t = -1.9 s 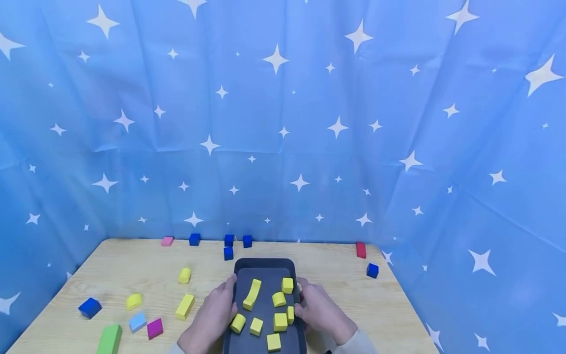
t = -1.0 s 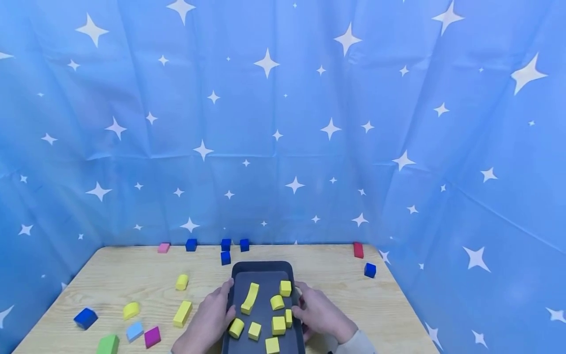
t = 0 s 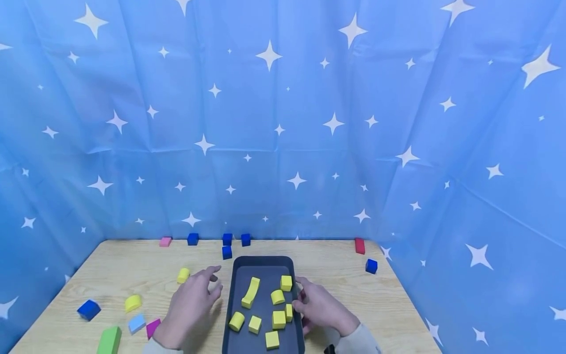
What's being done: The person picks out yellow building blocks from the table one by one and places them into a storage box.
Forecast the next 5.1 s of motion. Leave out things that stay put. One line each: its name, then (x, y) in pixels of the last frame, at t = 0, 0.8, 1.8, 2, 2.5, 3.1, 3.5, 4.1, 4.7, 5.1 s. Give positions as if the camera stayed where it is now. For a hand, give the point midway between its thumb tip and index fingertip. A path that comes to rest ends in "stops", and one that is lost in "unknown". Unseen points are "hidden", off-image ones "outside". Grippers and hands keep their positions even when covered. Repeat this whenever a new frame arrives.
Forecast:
yellow rectangular block: (186, 304) (189, 300) (201, 292) (206, 288) (218, 284) (235, 280) (241, 283) (237, 295) stops
left hand: (227, 277) (202, 301) (213, 293) (218, 290) (230, 283) (247, 278) (252, 284) (251, 284) (229, 275) (212, 274)

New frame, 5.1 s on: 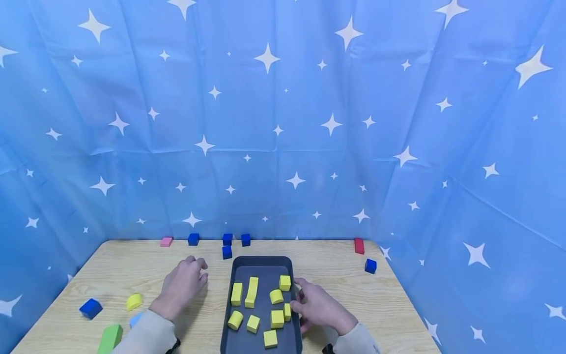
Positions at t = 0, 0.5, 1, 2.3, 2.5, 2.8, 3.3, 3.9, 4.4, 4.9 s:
yellow cylinder block: hidden hidden hidden (214, 278) (222, 280) (236, 286) (256, 296) (268, 309) stops
left hand: (212, 273) (203, 271) (195, 278) (225, 281) (234, 283) (247, 288) (268, 301) (279, 309) (273, 306) (261, 299)

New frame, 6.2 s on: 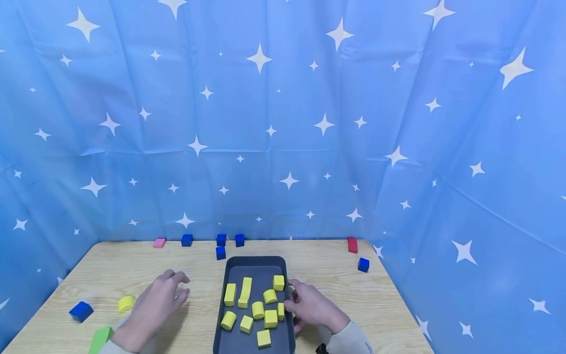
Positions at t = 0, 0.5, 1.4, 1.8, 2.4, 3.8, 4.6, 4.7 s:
yellow half-round block: (126, 304) (128, 301) (131, 297) (133, 298) (138, 293) (201, 299) (226, 315) (227, 317)
left hand: (195, 288) (164, 291) (141, 300) (142, 303) (152, 297) (221, 302) (245, 321) (245, 322)

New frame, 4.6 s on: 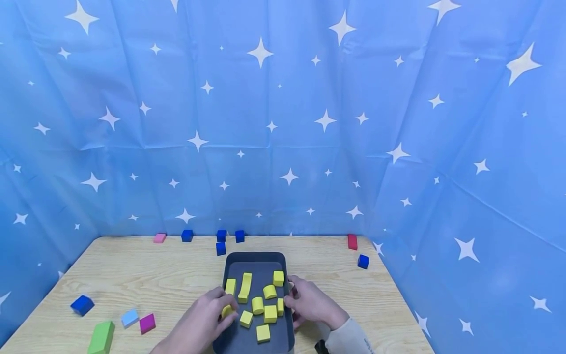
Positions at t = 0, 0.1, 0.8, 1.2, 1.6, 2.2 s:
yellow half-round block: (226, 311) (227, 313) (238, 325) (234, 332) (235, 337) (235, 337)
left hand: (245, 316) (245, 318) (257, 332) (257, 331) (250, 322) (233, 310)

